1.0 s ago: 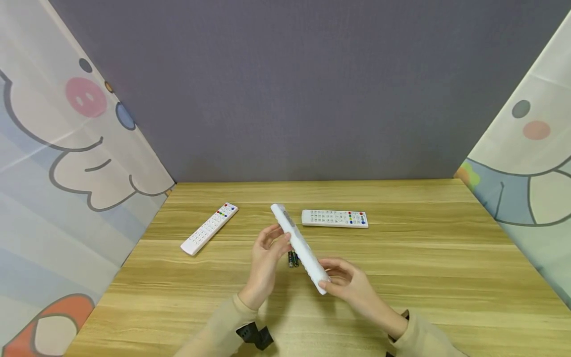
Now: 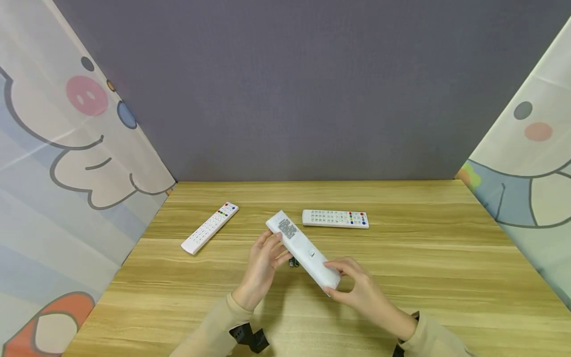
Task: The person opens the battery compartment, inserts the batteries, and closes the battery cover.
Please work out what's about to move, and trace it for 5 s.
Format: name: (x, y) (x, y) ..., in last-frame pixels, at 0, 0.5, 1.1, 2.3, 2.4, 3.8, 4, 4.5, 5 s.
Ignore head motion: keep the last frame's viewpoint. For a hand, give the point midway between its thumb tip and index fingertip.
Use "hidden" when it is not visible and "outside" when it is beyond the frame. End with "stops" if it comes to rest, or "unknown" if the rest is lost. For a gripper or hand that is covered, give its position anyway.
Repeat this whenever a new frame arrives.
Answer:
right hand: (325, 284) (324, 287) (324, 286) (314, 280) (314, 280) (318, 276) (318, 273) (320, 273) (321, 269)

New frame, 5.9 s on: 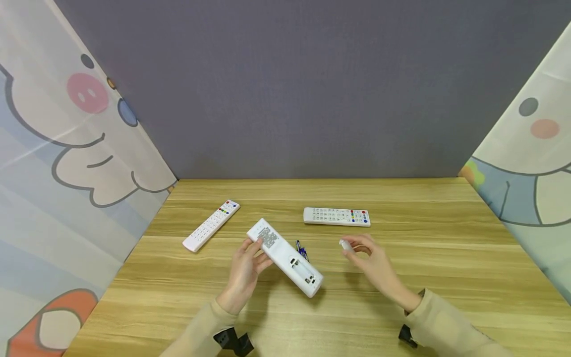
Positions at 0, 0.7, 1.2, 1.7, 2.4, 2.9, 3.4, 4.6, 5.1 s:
white remote control: (285, 258) (270, 259) (264, 260) stops
white battery cover: (345, 245) (359, 242) (364, 245) (364, 247) (365, 249) (364, 251) (370, 252) stops
left hand: (258, 241) (242, 245) (237, 246) stops
right hand: (344, 249) (359, 246) (364, 249) (364, 252) (364, 255) (363, 257) (356, 252) (319, 255) (309, 255)

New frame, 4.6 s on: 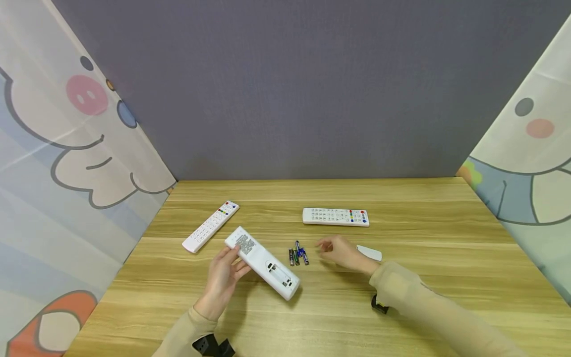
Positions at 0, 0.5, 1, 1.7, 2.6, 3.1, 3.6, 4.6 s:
white remote control: (262, 263) (262, 263) (262, 263) (263, 263) (265, 263) (265, 263) (270, 264) (276, 262)
blue battery: (304, 256) (304, 256) (304, 256) (308, 255) (309, 252) (308, 252) (304, 253) (293, 269)
left hand: (235, 250) (235, 249) (235, 250) (236, 250) (237, 249) (238, 249) (243, 250) (249, 247)
right hand: (318, 255) (309, 255) (302, 257) (303, 258) (305, 253) (304, 251) (301, 252) (290, 270)

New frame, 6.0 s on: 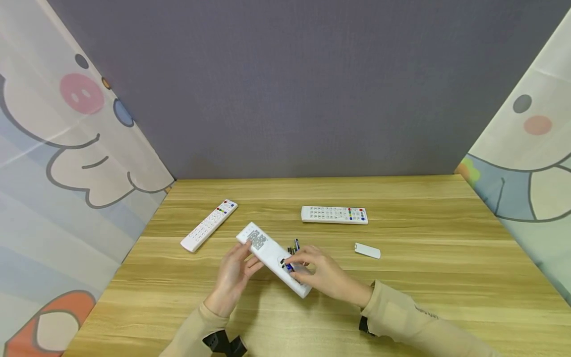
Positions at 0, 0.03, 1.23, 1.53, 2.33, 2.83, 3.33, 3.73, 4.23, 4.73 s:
white remote control: (275, 260) (274, 260) (272, 256) (271, 256) (269, 256) (267, 258) (266, 259) stops
blue battery: (292, 270) (291, 269) (292, 272) (291, 272) (288, 273) (284, 272) (281, 273) stops
left hand: (248, 245) (248, 245) (246, 243) (244, 244) (242, 245) (241, 245) (239, 247) (236, 247) stops
right hand: (286, 276) (286, 276) (285, 283) (285, 284) (283, 286) (286, 283) (290, 271) (294, 260) (296, 250) (296, 246)

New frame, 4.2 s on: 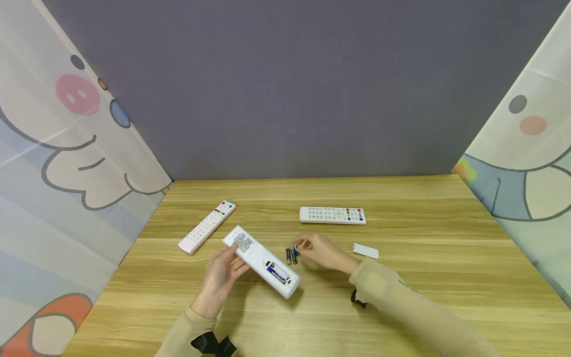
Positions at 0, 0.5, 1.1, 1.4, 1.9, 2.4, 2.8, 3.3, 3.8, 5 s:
blue battery: (296, 247) (296, 247) (296, 247) (296, 248) (302, 245) (304, 245) (305, 246) (304, 246) (302, 250) (300, 260)
left hand: (232, 249) (232, 248) (234, 248) (233, 247) (233, 248) (234, 248) (234, 248) (235, 248) (237, 248) (244, 242)
right hand: (295, 251) (295, 246) (293, 247) (293, 248) (297, 249) (298, 248) (299, 247) (299, 246) (301, 252) (300, 269)

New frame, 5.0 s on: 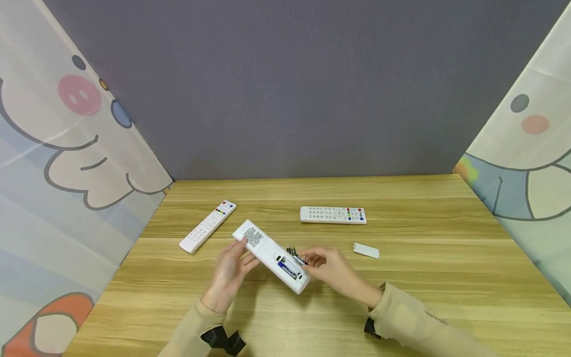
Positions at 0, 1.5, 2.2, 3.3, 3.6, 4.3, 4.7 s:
right hand: (301, 269) (294, 276) (300, 273) (300, 278) (300, 277) (305, 275) (315, 270)

